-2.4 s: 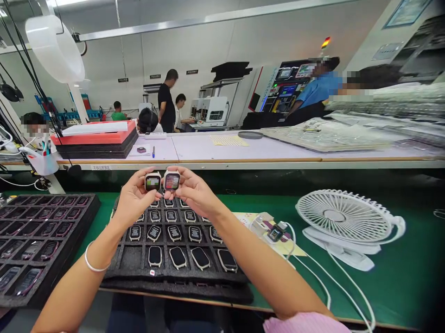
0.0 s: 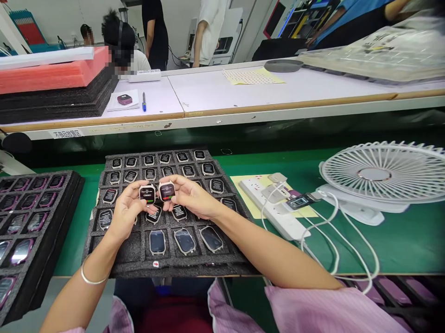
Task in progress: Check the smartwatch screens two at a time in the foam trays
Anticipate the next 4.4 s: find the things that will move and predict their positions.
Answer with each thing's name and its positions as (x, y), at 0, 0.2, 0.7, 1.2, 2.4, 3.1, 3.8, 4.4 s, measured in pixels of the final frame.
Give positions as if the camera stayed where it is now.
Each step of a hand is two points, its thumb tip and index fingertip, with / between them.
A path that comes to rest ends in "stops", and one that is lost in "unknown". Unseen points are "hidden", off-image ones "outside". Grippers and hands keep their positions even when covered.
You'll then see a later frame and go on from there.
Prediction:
left hand: (148, 199)/(147, 183) (149, 200)/(147, 184) (150, 200)/(147, 179) (154, 202)/(146, 182) (154, 199)/(149, 188) (154, 197)/(150, 190) (155, 200)/(151, 186) (160, 207)/(152, 186)

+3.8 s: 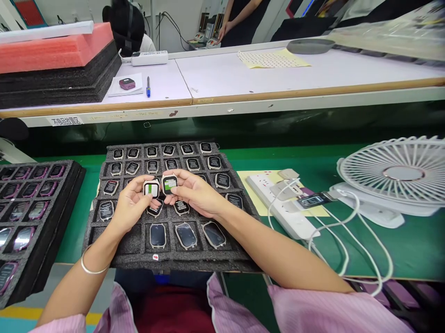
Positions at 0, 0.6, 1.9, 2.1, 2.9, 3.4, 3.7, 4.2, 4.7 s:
left hand: (157, 193)/(152, 179) (161, 201)/(154, 178) (158, 196)/(150, 178) (157, 196)/(150, 178) (157, 197)/(150, 178) (156, 197)/(150, 177) (156, 197)/(150, 178) (155, 195)/(148, 176) (152, 192)/(149, 179)
right hand: (169, 191)/(165, 176) (169, 190)/(165, 174) (169, 193)/(166, 174) (170, 195)/(166, 174) (171, 194)/(166, 174) (170, 180)/(166, 176) (171, 176)/(169, 177) (172, 195)/(167, 175) (170, 179)/(168, 177)

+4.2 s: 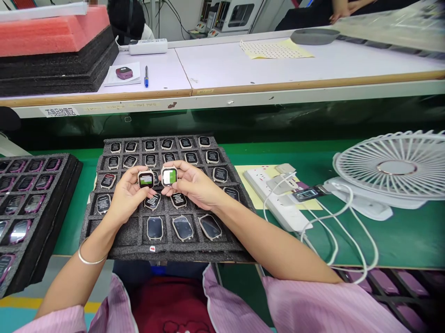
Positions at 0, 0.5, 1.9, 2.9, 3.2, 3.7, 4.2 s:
left hand: (152, 188)/(146, 170) (149, 185)/(147, 172) (154, 188)/(145, 170) (153, 184)/(145, 172) (153, 187)/(144, 169) (145, 176)/(142, 171) (148, 184)/(142, 163)
right hand: (170, 188)/(165, 168) (168, 172)/(165, 171) (169, 188)/(166, 167) (166, 186)/(167, 168) (168, 188)/(167, 166) (170, 186)/(166, 168) (172, 182)/(169, 165)

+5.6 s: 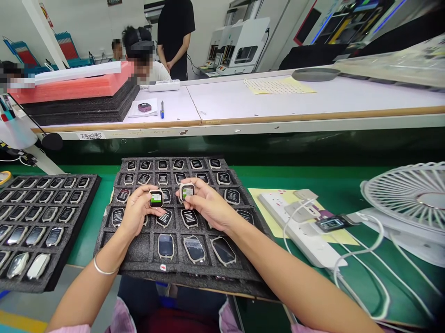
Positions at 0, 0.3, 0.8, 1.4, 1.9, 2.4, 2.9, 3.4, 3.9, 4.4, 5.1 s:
silver-cased smartwatch: (156, 198) (156, 199) (156, 193) (111, 248) stops
silver-cased smartwatch: (187, 192) (189, 195) (182, 193) (138, 249) (132, 243) stops
silver-cased smartwatch: (165, 246) (165, 246) (165, 246) (165, 246) (165, 246) (170, 247) (163, 200) stops
silver-cased smartwatch: (194, 249) (194, 249) (194, 249) (194, 249) (194, 249) (192, 253) (186, 193) (183, 205) stops
left hand: (153, 193)/(155, 189) (156, 192)/(155, 189) (166, 205)/(156, 180) (109, 257)/(114, 237) (133, 261)/(138, 250) (166, 253)/(168, 244) (180, 203)/(169, 189) (173, 203)/(166, 188) stops
right hand: (183, 199)/(182, 184) (182, 191)/(183, 188) (185, 201)/(177, 183) (139, 259)/(132, 238) (181, 236)/(185, 233) (189, 250)/(194, 254) (186, 192)/(177, 181) (188, 212)/(176, 193) (189, 210)/(176, 192) stops

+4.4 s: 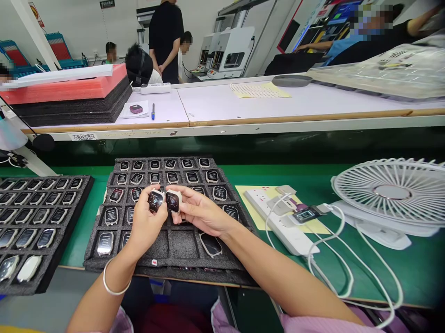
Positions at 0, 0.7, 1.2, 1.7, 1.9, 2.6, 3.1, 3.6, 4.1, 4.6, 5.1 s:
right hand: (179, 206)/(167, 189) (179, 205)/(167, 189) (178, 206)/(167, 189) (178, 207)/(167, 190) (178, 206)/(167, 190) (178, 194)/(168, 184) (180, 190)/(173, 183) (178, 199)/(173, 186) (179, 205)/(169, 191) stops

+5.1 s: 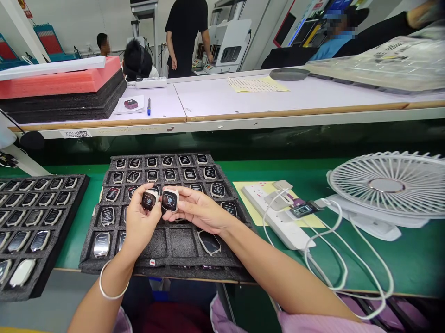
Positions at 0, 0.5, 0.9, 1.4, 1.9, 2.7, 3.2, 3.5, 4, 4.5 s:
silver-cased smartwatch: (149, 200) (149, 200) (149, 200) (149, 199) (149, 200) (149, 199) (149, 200) (153, 197) (157, 197) (159, 199)
right hand: (176, 205)/(163, 190) (177, 203)/(163, 191) (176, 204)/(164, 191) (177, 204)/(164, 191) (177, 205)/(164, 191) (177, 205)/(164, 192) (177, 206)/(164, 192) (176, 191)/(168, 183) (176, 201)/(169, 186) (174, 202)/(169, 189)

